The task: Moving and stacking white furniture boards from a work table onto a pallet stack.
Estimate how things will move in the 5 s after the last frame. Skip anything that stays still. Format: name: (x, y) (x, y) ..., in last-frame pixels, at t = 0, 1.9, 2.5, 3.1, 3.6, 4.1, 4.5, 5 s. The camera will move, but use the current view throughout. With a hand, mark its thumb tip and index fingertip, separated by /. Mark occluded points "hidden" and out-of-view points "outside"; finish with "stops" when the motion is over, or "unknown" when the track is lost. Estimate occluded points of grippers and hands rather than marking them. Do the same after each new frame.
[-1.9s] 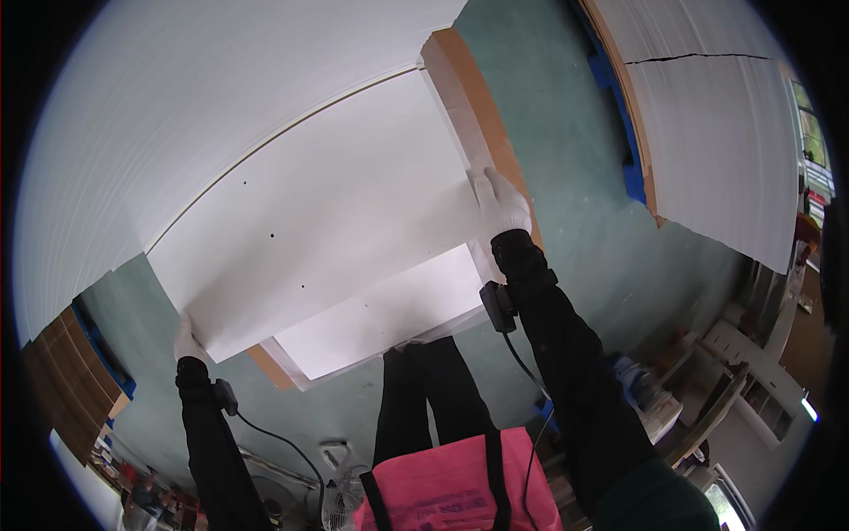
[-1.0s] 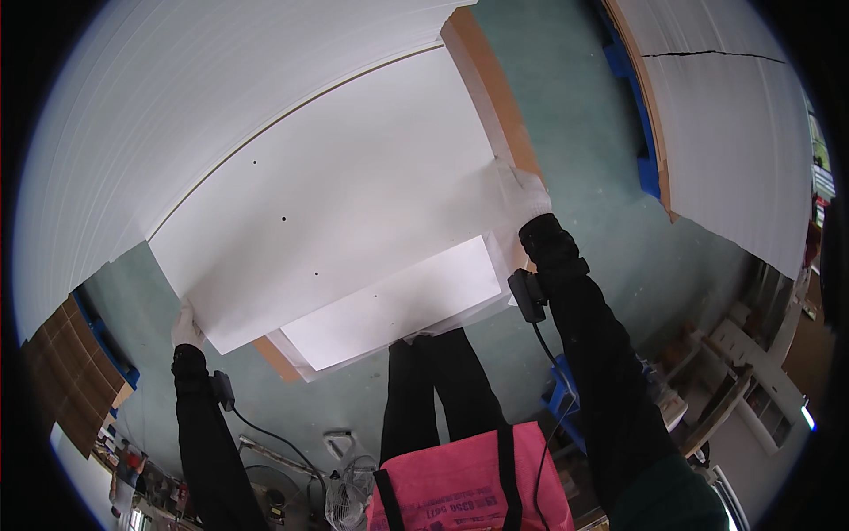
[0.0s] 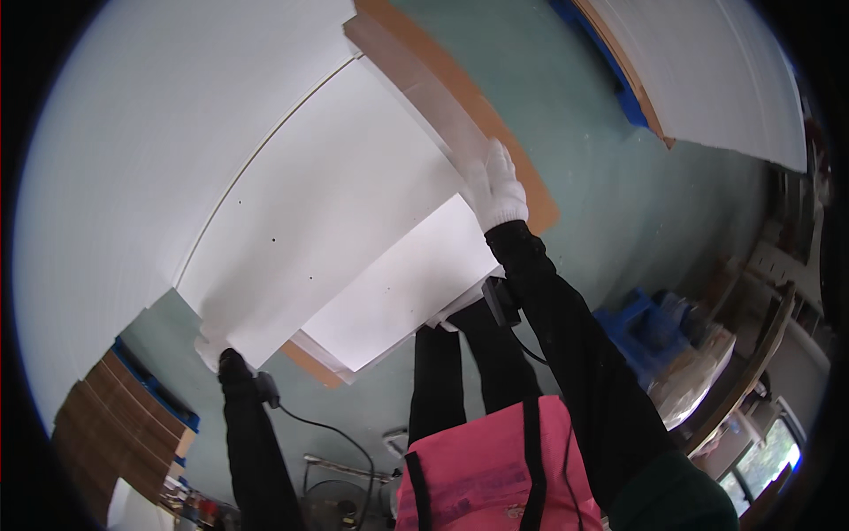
left hand: (208, 321)/(208, 326) (396, 112)/(362, 90) (382, 118)/(353, 90) (382, 114)/(352, 91) (387, 115)/(367, 88) (387, 116)/(360, 89) (386, 110)/(359, 82) (382, 361)/(367, 354)
right hand: (472, 167)/(491, 143) (461, 197)/(450, 195) (437, 194)/(430, 203) (469, 227)/(443, 230) (464, 232)/(436, 234) (506, 242)/(472, 247) (538, 301)/(502, 312) (527, 296)/(505, 311)

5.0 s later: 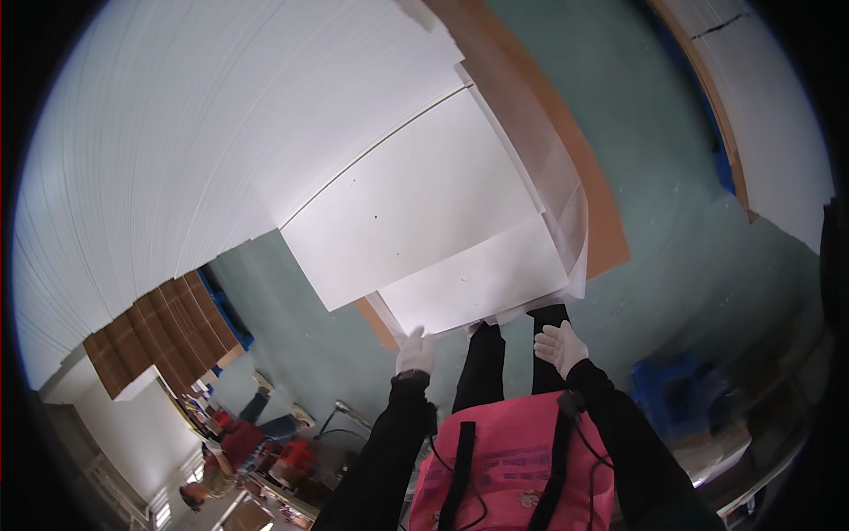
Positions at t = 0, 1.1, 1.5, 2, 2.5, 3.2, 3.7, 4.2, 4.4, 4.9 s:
left hand: (429, 337)/(419, 328) (400, 427)/(411, 421) (476, 481)/(482, 476) (532, 515)/(540, 505) (590, 508)/(592, 498) outside outside outside outside outside
right hand: (566, 320)/(546, 328) (465, 385)/(493, 377) (515, 365)/(516, 333) (431, 447)/(400, 418) (510, 514)/(506, 503) outside outside outside outside outside

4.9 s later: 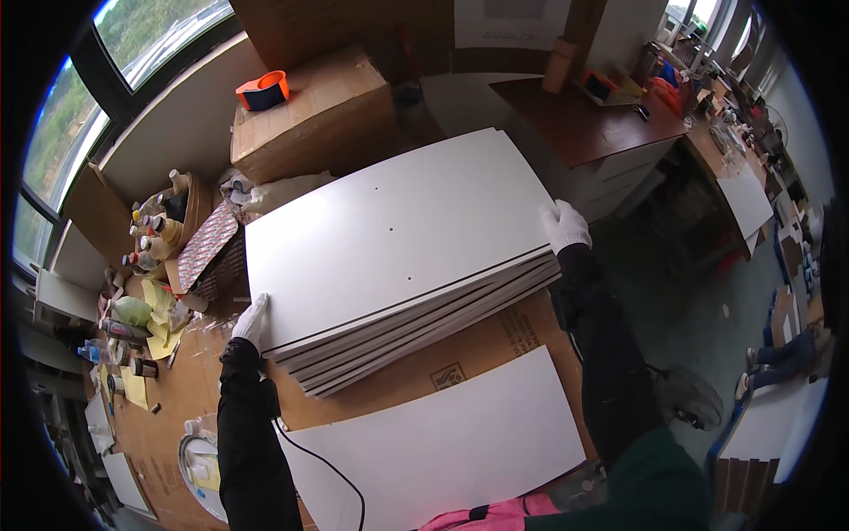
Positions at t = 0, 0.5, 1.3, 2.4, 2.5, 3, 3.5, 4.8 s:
bunch of white drilled boards: (398, 232) (394, 280) (472, 390) outside outside hidden hidden outside
left hand: (257, 293)/(267, 297) (245, 335)/(258, 339) (280, 414)/(297, 409) outside unknown
right hand: (546, 207)/(557, 207) (548, 266)/(563, 260) (610, 365)/(596, 377) outside outside unknown

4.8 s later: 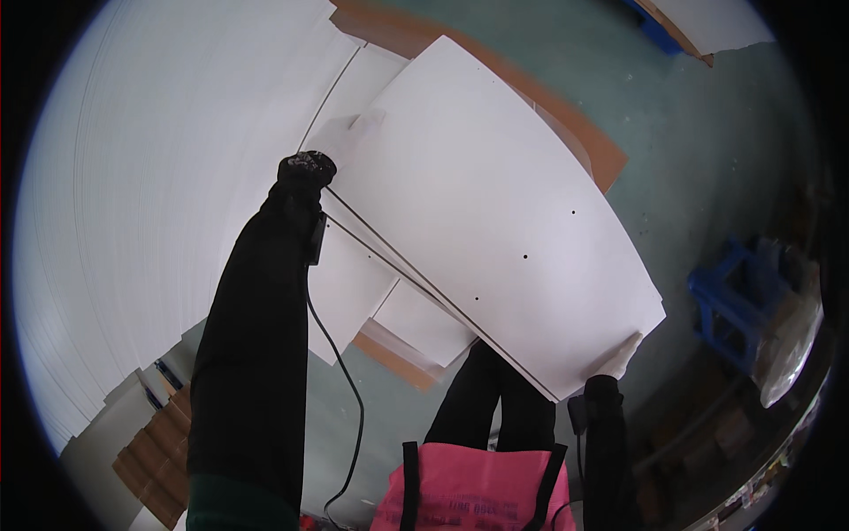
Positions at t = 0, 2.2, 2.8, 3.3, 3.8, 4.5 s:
bunch of white drilled boards: (484, 219) (393, 266) (349, 261) (329, 239) (358, 242) (362, 202)
left hand: (382, 114)/(371, 128) (355, 359)/(368, 350) (295, 333)/(303, 327) (289, 313)/(289, 309) (381, 368)/(389, 359) (371, 373)/(389, 350)
right hand: (640, 336)/(629, 330) (458, 269)/(449, 265) (435, 235)/(430, 235) (397, 211)/(404, 224) (400, 204)/(413, 219) (422, 174)/(422, 194)

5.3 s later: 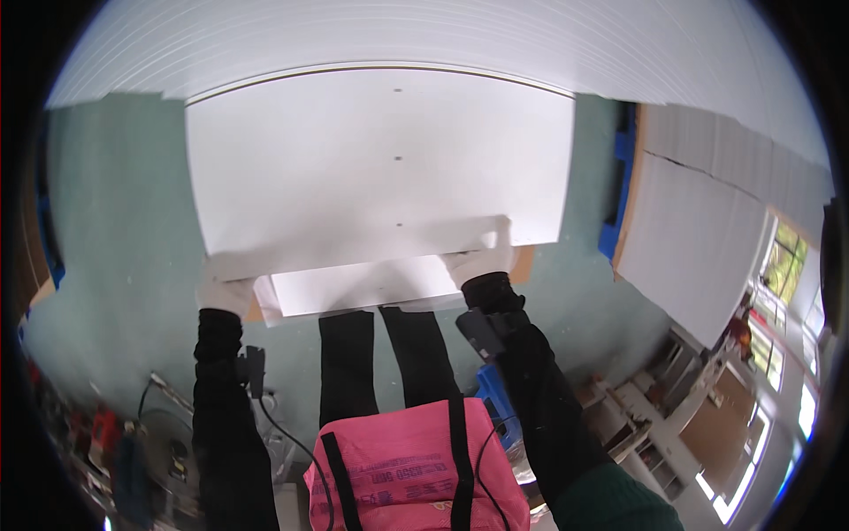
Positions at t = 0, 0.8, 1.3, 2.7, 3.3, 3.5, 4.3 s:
bunch of white drilled boards: (387, 159) (407, 159) (406, 160) (391, 151) (393, 155) (390, 151) (399, 160)
left hand: (220, 259)/(228, 260) (201, 167)/(214, 174) (202, 160)/(219, 167) (188, 151)/(203, 154) (188, 152)/(203, 159) (184, 153)/(201, 164) (192, 151)/(210, 159)
right hand: (511, 219)/(480, 211) (555, 173)/(551, 176) (558, 173)/(554, 184) (554, 177)/(558, 184) (563, 195)/(563, 184) (554, 194)/(554, 184) (569, 192)/(564, 187)

